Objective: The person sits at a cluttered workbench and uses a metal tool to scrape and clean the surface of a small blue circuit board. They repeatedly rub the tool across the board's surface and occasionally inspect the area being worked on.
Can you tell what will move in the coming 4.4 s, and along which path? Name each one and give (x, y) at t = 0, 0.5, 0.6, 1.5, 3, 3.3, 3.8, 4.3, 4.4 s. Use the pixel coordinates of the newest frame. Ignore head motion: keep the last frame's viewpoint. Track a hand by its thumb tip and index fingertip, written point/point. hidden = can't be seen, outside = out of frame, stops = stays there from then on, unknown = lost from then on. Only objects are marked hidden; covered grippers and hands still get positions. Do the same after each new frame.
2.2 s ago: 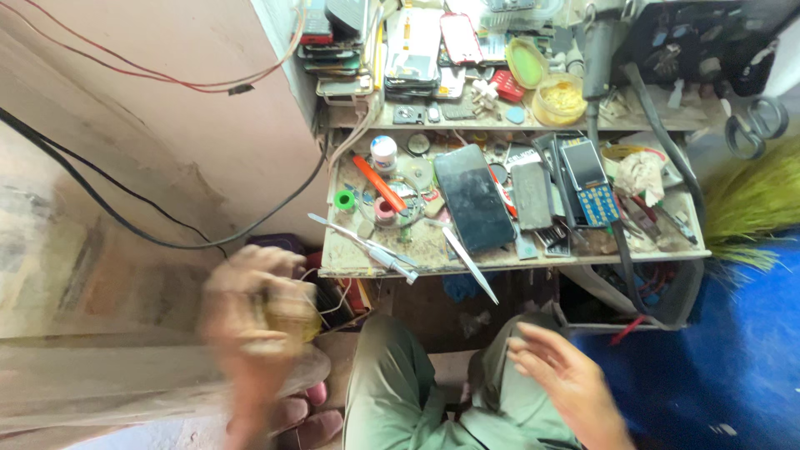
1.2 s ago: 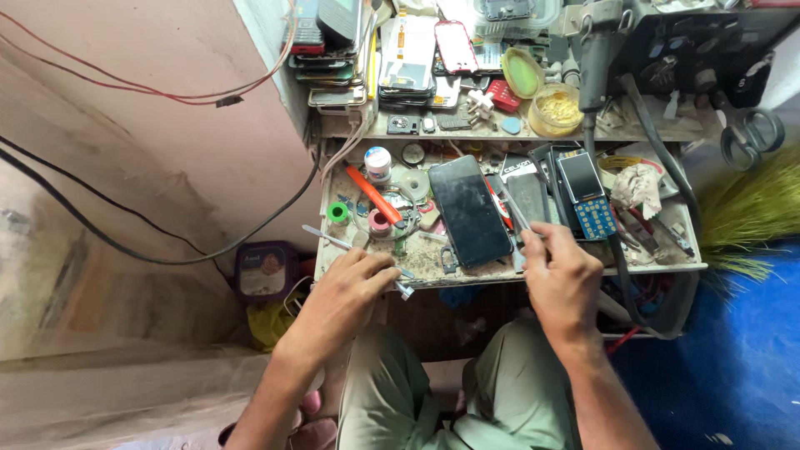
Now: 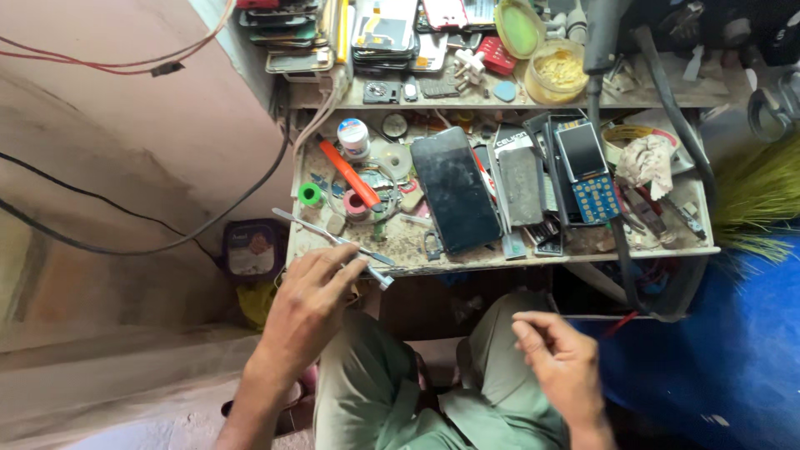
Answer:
blue phone circuit board with screen: (589, 174) (589, 174) (589, 174) (589, 174) (609, 156) (472, 231) (258, 298) (268, 300) (267, 299)
silver precision screwdriver: (374, 273) (374, 273) (374, 273) (374, 273) (374, 273) (374, 273) (354, 265) hidden hidden
left hand: (346, 286)/(361, 257) (337, 298)/(360, 267) (335, 295)/(357, 269) (346, 296)/(356, 273) (332, 287)/(332, 264) (340, 292)/(338, 259) (224, 316)/(223, 294) (236, 314)/(235, 293) (235, 314)/(234, 293)
right hand: (517, 328)/(516, 317) (513, 383)/(512, 371) (521, 379)/(520, 366) (571, 270)/(554, 268) (596, 184)/(631, 168) (489, 261)/(501, 220) (355, 288)/(367, 254) (369, 267)/(372, 255) (370, 267)/(373, 256)

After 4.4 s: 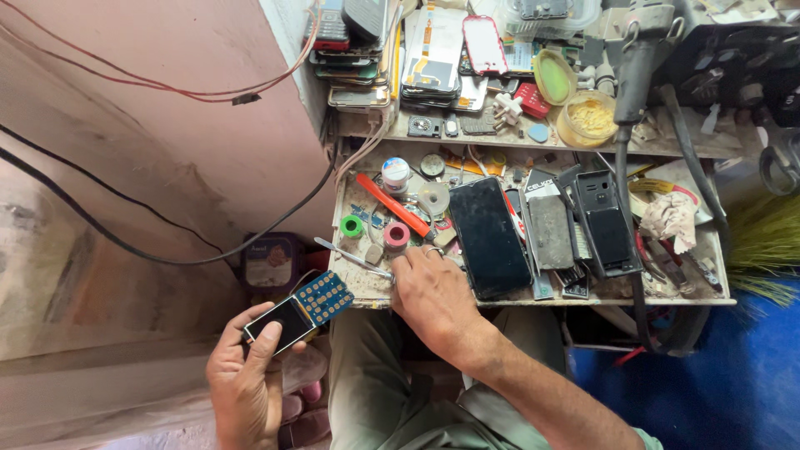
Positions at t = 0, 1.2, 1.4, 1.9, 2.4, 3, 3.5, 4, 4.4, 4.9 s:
blue phone circuit board with screen: (300, 314) (285, 284) (277, 284) (289, 287) (334, 283) (348, 284) (292, 297) (314, 307) (400, 294) (404, 296)
small beige eraser-like block: (374, 254) (374, 254) (374, 254) (374, 254) (374, 254) (374, 254) (374, 254) (388, 265) (444, 277) (444, 276)
silver precision screwdriver: hidden hidden hidden (441, 248) (516, 206) (513, 194) (511, 183) stops
thin flat metal pry tool: (359, 260) (365, 271) (367, 273) (406, 226) (503, 186) (493, 174) hidden hidden hidden hidden
left hand: (271, 327)/(269, 306) (257, 300)/(251, 282) (250, 300)/(242, 281) (262, 300)/(257, 281) (306, 296)/(302, 277) (326, 300)/(318, 274) (274, 313)/(265, 295) (320, 336)/(294, 286) (403, 318)/(384, 276) (410, 315)/(387, 279)
right hand: (401, 288)/(404, 278) (400, 285)/(396, 275) (409, 290)/(402, 275) (467, 265)/(457, 241) (516, 221)/(534, 201) (499, 187)/(509, 177) (398, 260)/(397, 248) (379, 278)/(390, 253) (447, 287)/(445, 266) (448, 284)/(451, 266)

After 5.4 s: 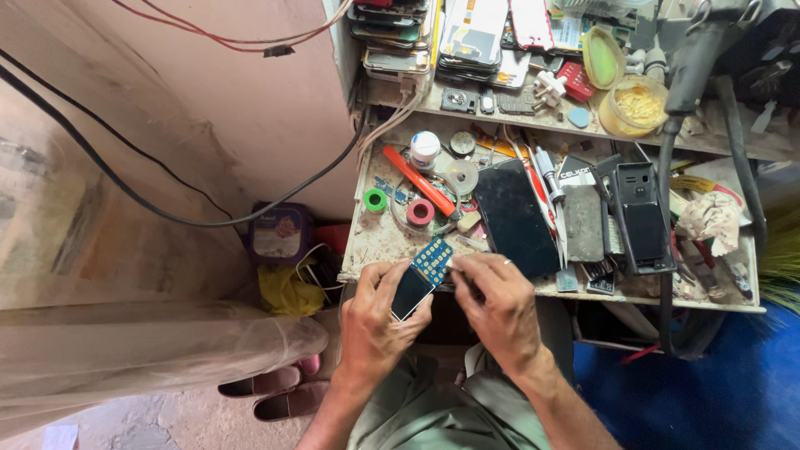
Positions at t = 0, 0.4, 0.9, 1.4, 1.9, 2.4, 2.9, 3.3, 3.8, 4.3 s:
small beige eraser-like block: (452, 262) (449, 266) (479, 258) (473, 252) (447, 263) (444, 260) (444, 265) (450, 258) (455, 254) (437, 274)
right hand: (459, 271)/(461, 254) (458, 272)/(460, 259) (492, 267)/(478, 247) (477, 267)/(476, 246) (451, 278)/(452, 261) (448, 279)/(448, 260) (452, 277)/(452, 259) (453, 277)/(452, 260) (458, 273)/(458, 255) (453, 283)/(450, 264)

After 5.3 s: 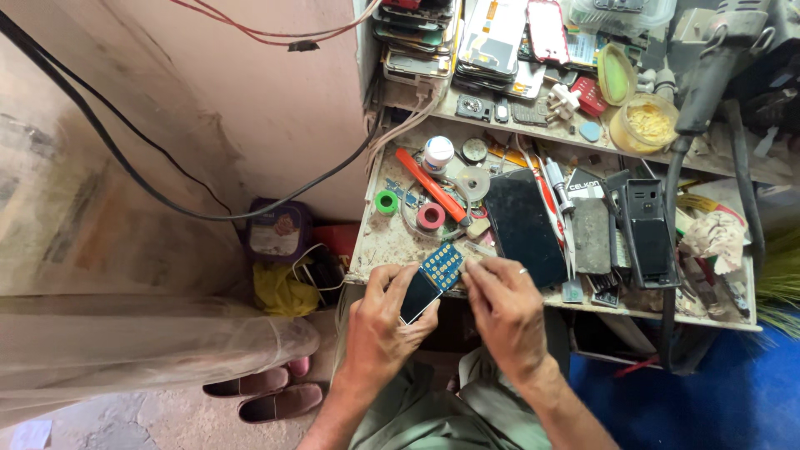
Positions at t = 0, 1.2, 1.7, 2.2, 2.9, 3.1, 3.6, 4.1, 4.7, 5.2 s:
small beige eraser-like block: (469, 259) (454, 278) (459, 275) (448, 278) hidden hidden hidden hidden hidden hidden
right hand: (467, 279)/(471, 263) (459, 290)/(458, 271) (464, 288)/(466, 269) (455, 293)/(453, 276) (459, 281)/(438, 270) stops

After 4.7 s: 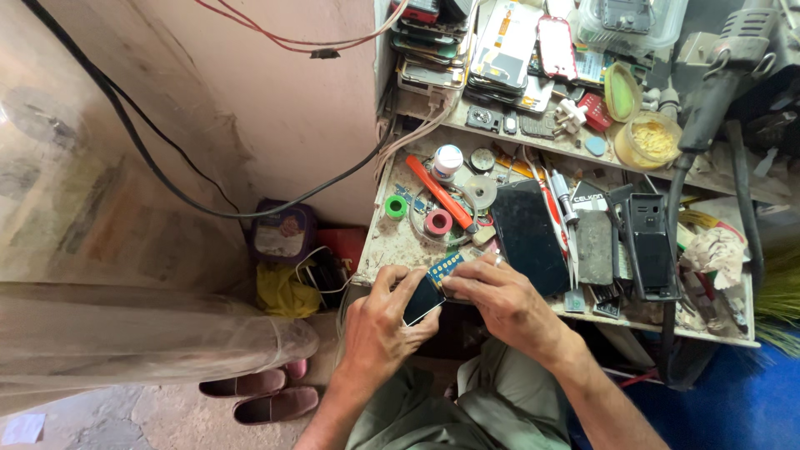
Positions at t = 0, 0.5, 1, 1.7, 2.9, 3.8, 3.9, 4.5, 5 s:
small beige eraser-like block: hidden hidden (463, 283) hidden hidden hidden hidden (466, 256) (465, 256)
right hand: (466, 290)/(446, 277) (462, 291)/(443, 275) (469, 297)/(463, 281) (466, 288)/(455, 275) (448, 282)/(448, 266) (452, 278)/(454, 263) (457, 274)/(459, 260) (460, 272)/(460, 258) (446, 281)/(447, 264)

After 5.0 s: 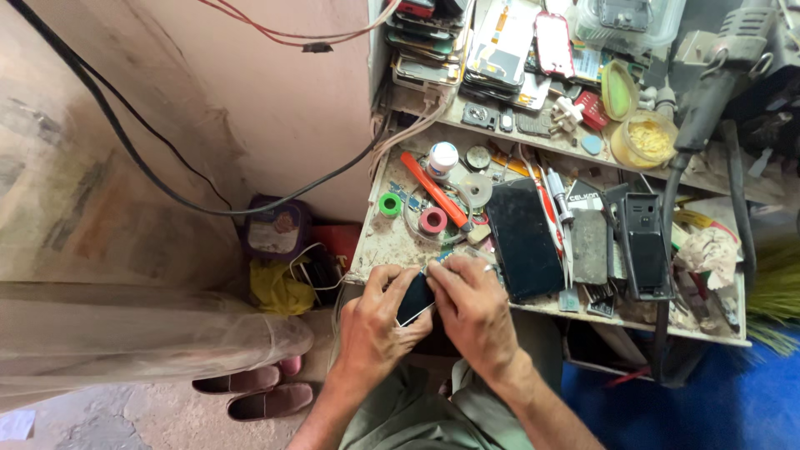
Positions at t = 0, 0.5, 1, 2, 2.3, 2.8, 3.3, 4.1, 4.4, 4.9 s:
right hand: (438, 276)/(439, 260) (444, 276)/(445, 259) (463, 262)/(466, 245) (444, 267)/(445, 251) (438, 275)/(438, 259) (439, 279)/(440, 263) (446, 272)/(448, 258) (470, 263)/(473, 245) (447, 265)/(448, 250) (436, 276)/(437, 261)

